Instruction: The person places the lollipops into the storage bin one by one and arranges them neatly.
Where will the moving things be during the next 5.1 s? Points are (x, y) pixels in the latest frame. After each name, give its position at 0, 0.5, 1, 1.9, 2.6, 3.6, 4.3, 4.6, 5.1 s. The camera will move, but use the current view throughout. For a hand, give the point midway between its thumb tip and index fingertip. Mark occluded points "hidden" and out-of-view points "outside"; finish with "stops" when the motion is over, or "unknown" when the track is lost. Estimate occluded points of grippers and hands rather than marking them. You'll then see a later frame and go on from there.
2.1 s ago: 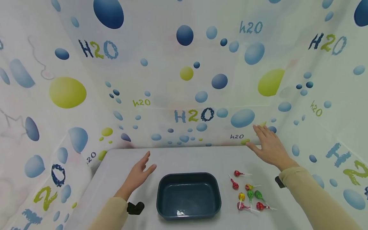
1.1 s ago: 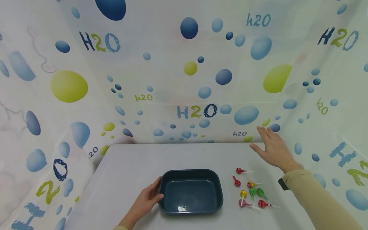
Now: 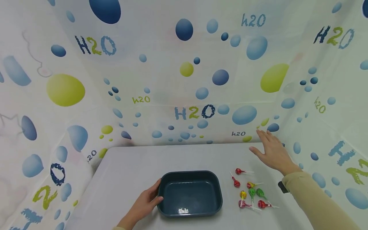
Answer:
red lollipop: (239, 171) (239, 171) (239, 171) (238, 170) (242, 158) (216, 150) (170, 190) (168, 190) (167, 190)

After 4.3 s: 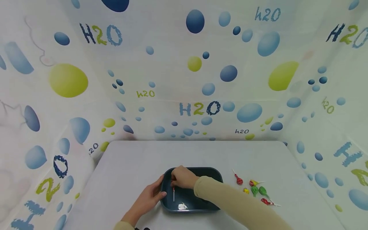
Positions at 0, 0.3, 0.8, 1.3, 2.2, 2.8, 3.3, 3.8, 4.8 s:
green lollipop: (263, 191) (263, 191) (263, 191) (263, 191) (263, 191) (263, 191) (263, 191) (262, 191) (269, 162)
right hand: (167, 184) (164, 184) (164, 184) (163, 183) (259, 138) (260, 167) (256, 189) (256, 192) (264, 163)

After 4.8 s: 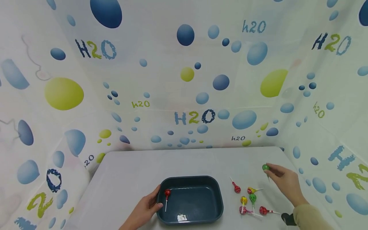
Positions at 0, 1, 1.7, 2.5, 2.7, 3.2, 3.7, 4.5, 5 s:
green lollipop: (266, 168) (189, 180) (175, 192) (172, 200) stops
right hand: (261, 169) (183, 181) (170, 196) (165, 200) (165, 200) (165, 200) (165, 199) (180, 172) (235, 137)

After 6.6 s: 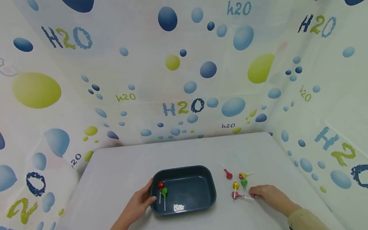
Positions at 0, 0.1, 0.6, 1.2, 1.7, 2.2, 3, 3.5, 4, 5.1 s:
red lollipop: (253, 193) (253, 193) (247, 160) (202, 158) (172, 179) (170, 184) (168, 185) stops
right hand: (248, 196) (248, 195) (243, 160) (196, 158) (167, 181) (165, 187) (163, 187) (163, 187) (162, 185) (166, 185)

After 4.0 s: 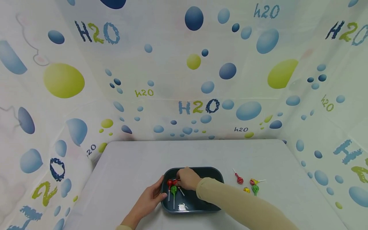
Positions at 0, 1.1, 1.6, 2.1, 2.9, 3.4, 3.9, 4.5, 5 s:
green lollipop: (255, 189) (255, 189) (255, 189) (255, 189) (255, 189) (256, 187) (257, 186) (263, 150) (207, 165)
right hand: (172, 183) (177, 183) (178, 181) (219, 142) (253, 182) (250, 187) (252, 185) (258, 151) (202, 165)

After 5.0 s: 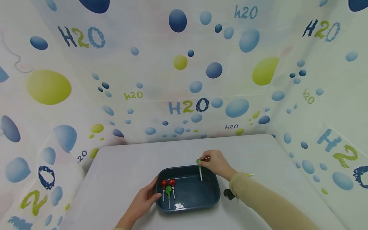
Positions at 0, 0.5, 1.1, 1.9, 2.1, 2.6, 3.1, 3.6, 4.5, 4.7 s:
green lollipop: (199, 162) (178, 175) (179, 184) (177, 187) stops
right hand: (194, 163) (174, 176) (174, 186) (172, 187) (172, 188) (172, 187) (173, 186) (175, 177) (236, 166) (236, 175)

